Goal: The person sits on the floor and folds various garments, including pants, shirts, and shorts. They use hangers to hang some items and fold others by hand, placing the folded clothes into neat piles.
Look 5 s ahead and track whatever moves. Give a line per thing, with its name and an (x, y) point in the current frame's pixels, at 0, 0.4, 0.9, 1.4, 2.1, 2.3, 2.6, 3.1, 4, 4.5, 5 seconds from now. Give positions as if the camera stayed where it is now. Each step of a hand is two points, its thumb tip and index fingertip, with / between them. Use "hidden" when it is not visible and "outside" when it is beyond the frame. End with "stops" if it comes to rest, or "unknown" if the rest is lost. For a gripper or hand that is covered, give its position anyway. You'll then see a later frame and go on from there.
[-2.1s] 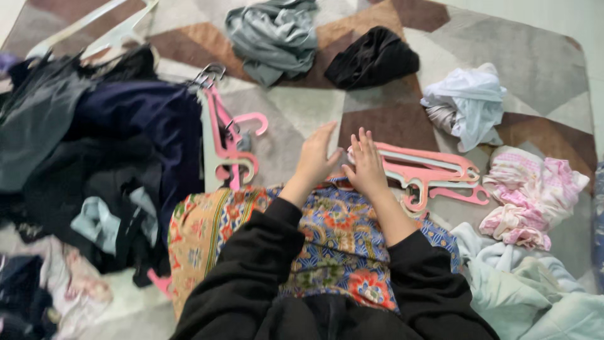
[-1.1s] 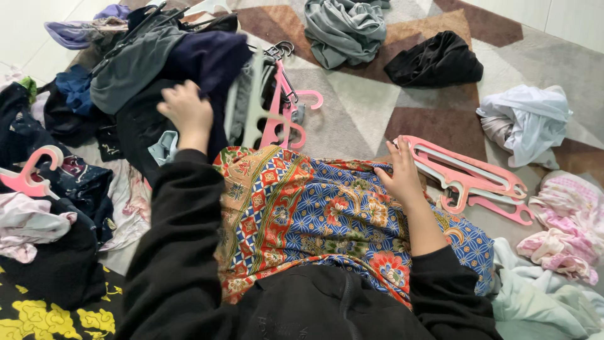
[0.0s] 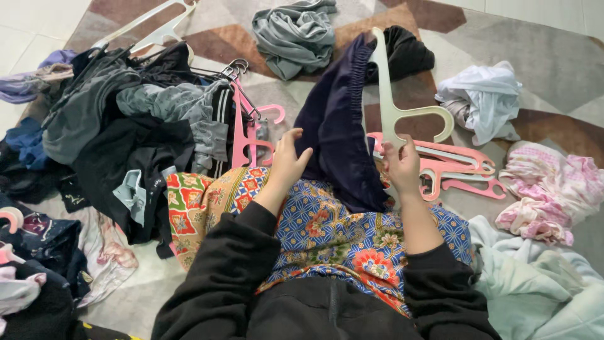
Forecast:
navy blue shorts: (340, 127) (331, 129) (335, 128) (339, 135) (343, 124) (343, 122) (347, 118) (352, 119) (351, 117) (365, 119) (365, 119)
cream plastic hanger: (389, 104) (358, 157) (369, 157) (382, 161) (392, 151) (395, 153) (411, 147) (421, 147) (387, 158) (359, 123) (346, 121)
left hand: (314, 148)/(302, 127) (315, 148)/(311, 123) (330, 161)/(324, 162) (344, 186)/(350, 171) (346, 168)/(343, 160) (347, 171)/(343, 159) (344, 167)/(347, 147) (339, 152)/(334, 149) (346, 176)/(355, 158) (329, 144)/(337, 149) (332, 153)/(336, 141)
right hand: (386, 142)/(390, 138) (375, 161)/(373, 156) (366, 151)/(417, 123) (394, 140)/(433, 116) (346, 165)/(354, 146) (350, 164)/(358, 155) (359, 155)/(370, 152) (372, 147)/(384, 152) (337, 177)/(351, 170) (449, 141)/(468, 132) (438, 136)/(430, 126)

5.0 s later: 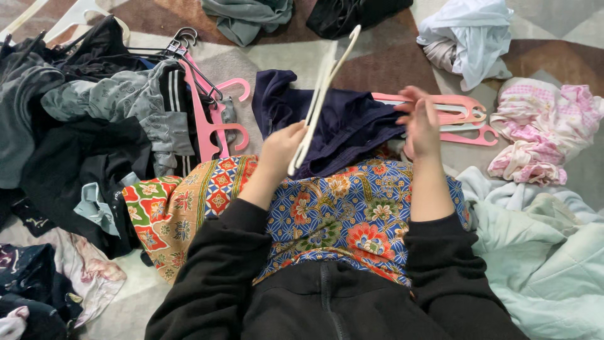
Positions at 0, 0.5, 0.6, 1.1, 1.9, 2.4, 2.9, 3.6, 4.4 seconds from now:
navy blue shorts: (335, 123) (335, 123) (326, 110) (324, 104) (315, 106) (199, 123) (184, 126) stops
cream plastic hanger: (319, 99) (364, 105) (375, 92) (424, 80) (410, 84) (406, 85) (352, 84) (322, 83) (316, 81)
stack of pink and white hangers: (448, 109) (448, 109) (448, 109) (448, 109) (448, 109) (448, 109) (448, 109) (417, 108) (354, 84)
bright pink hanger: (469, 137) (469, 137) (469, 137) (469, 137) (469, 137) (469, 137) (469, 137) (469, 137) (358, 96)
left hand: (309, 139)/(311, 124) (330, 154)/(339, 128) (325, 159)/(323, 125) (272, 111)/(278, 111) (268, 105)/(266, 96) (150, 103)/(97, 103) (344, 158)/(336, 120) (322, 133)/(320, 121) (318, 128)/(315, 117)
right hand: (423, 100)/(413, 89) (374, 118)/(367, 108) (382, 112)/(375, 101) (422, 98)/(418, 90) (407, 104)/(404, 98) (404, 105)/(403, 97) (352, 123)/(355, 108) (416, 134)/(429, 138) (362, 136)/(361, 132)

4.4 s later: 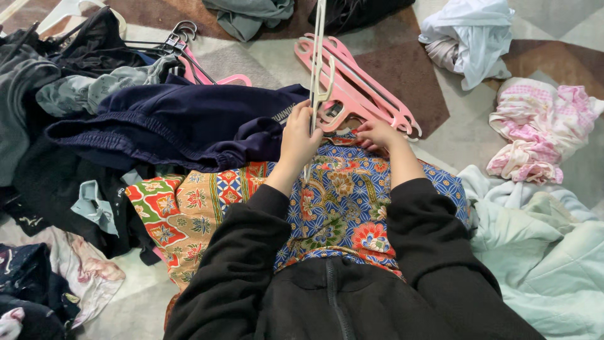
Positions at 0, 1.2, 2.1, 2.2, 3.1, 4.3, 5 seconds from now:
cream plastic hanger: (316, 80) (313, 79) (283, 106) (286, 114) (267, 109) (282, 122) (298, 127)
stack of pink and white hangers: (359, 85) (365, 92) (289, 96) (285, 98) (267, 98) (280, 109) (301, 103)
bright pink hanger: (361, 96) (359, 101) (359, 101) (359, 101) (355, 96) (332, 105) (318, 83)
left hand: (318, 127)/(315, 116) (303, 115)/(312, 107) (315, 115)/(310, 104) (300, 105)/(304, 105) (262, 93)/(268, 95) (291, 102)/(296, 100) (334, 132)/(329, 113)
right hand: (360, 135)/(359, 131) (406, 83)/(398, 88) (313, 133)/(312, 109) (312, 137)/(308, 109) (389, 105)/(388, 99) (370, 102)/(369, 96) (339, 124)/(334, 121)

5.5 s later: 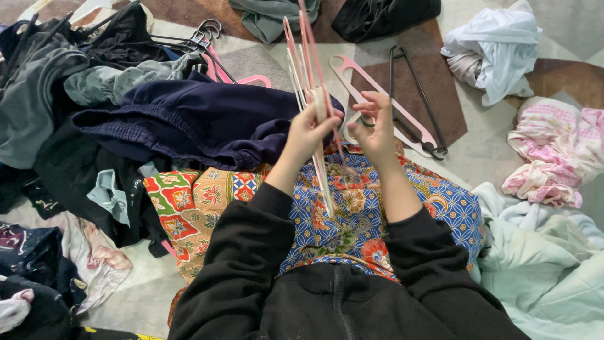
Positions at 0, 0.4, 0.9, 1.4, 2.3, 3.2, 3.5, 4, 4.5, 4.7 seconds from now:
cream plastic hanger: (308, 127) (274, 118) (291, 117) (293, 126) (314, 129) (313, 129) (316, 128) (314, 129) (313, 127) (309, 125)
stack of pink and white hangers: (314, 109) (276, 113) (293, 108) (294, 113) (323, 115) (316, 115) stops
bright pink hanger: (321, 85) (281, 80) (304, 89) (301, 116) (329, 106) (318, 105) stops
pale pink and white hanger: (382, 104) (378, 105) (380, 108) (431, 110) (339, 93) (335, 118) (341, 115) stops
black hanger: (411, 99) (411, 99) (411, 99) (411, 99) (411, 99) (411, 99) (414, 99) (410, 105) (426, 110) (459, 118)
left hand: (334, 118)/(334, 113) (293, 95)/(297, 88) (297, 99)/(305, 92) (307, 101)/(313, 102) (344, 130)/(346, 112) (335, 121)/(328, 119) (331, 118)/(330, 116) (327, 116)/(327, 116) (324, 115)/(324, 110) (319, 114)/(319, 110)
right hand: (349, 122)/(367, 96) (350, 139)/(352, 133) (372, 118)/(375, 113) (463, 104)/(456, 106) (350, 125)/(363, 109) (397, 116)/(413, 101) (361, 138)/(369, 117) (368, 138)/(375, 130) (434, 125)/(438, 120) (469, 143)/(471, 138)

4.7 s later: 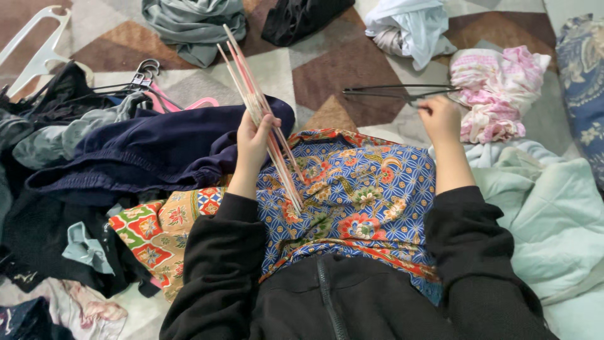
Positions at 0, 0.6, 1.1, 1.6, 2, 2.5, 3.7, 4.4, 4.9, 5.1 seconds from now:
navy blue shorts: (156, 149) (156, 149) (156, 149) (156, 149) (156, 149) (164, 152) (267, 131) (260, 139) (260, 129) (295, 101)
cream plastic hanger: (259, 127) (302, 121) (330, 100) (387, 45) (390, 100) (387, 100) (398, 105) stops
stack of pink and white hangers: (261, 115) (311, 102) (339, 90) (386, 38) (389, 92) (387, 94) (393, 100) stops
bright pink hanger: (263, 106) (312, 77) (348, 64) hidden hidden hidden hidden hidden hidden hidden
pale pink and white hanger: (267, 109) (318, 78) (359, 64) hidden hidden hidden hidden hidden hidden hidden
black hanger: (401, 92) (373, 120) stops
left hand: (269, 115)/(268, 112) (331, 148)/(328, 143) (341, 158)/(339, 126) (305, 130)/(296, 107) (302, 131)/(293, 109) (238, 147)/(217, 127) (282, 157)/(270, 111) (263, 167)/(252, 162) (251, 139)/(251, 128) (199, 105)/(193, 100)
right hand: (418, 112)/(419, 107) (376, 122)/(373, 115) (376, 109)/(370, 104) (388, 100)/(394, 84) (385, 132)/(382, 124) (378, 126)/(382, 111) (347, 96)/(341, 90) (318, 142)/(305, 122) (351, 81)/(338, 73) (397, 35)/(389, 26)

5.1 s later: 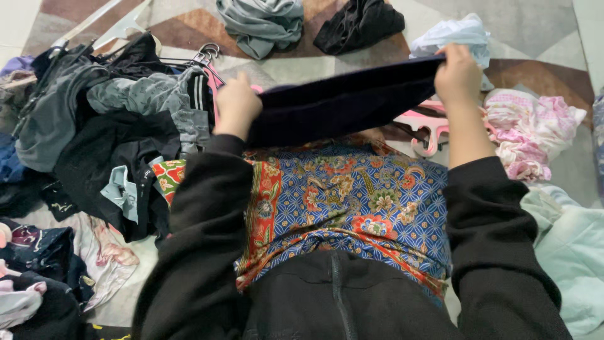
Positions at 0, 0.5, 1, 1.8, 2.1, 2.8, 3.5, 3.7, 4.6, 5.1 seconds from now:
navy blue shorts: (340, 102) (351, 13) (329, 100) (328, 103) (329, 101) (332, 90) (334, 130) (334, 126) (357, 19) (353, 20)
left hand: (253, 92)/(248, 87) (234, 39)/(237, 15) (266, 145)/(263, 126) (288, 172)/(279, 155) (288, 142)/(289, 129) (339, 148)/(343, 114) (335, 141)/(340, 129) (320, 135)/(319, 116) (297, 106)/(291, 91) (299, 106)/(300, 97)
right hand: (444, 61)/(438, 52) outside (409, 147)/(404, 140) (404, 150)/(406, 143) (405, 140)/(405, 133) (351, 119)/(364, 92) (339, 152)/(345, 111) (339, 137)/(348, 112) (380, 60)/(390, 18) (350, 137)/(345, 119)

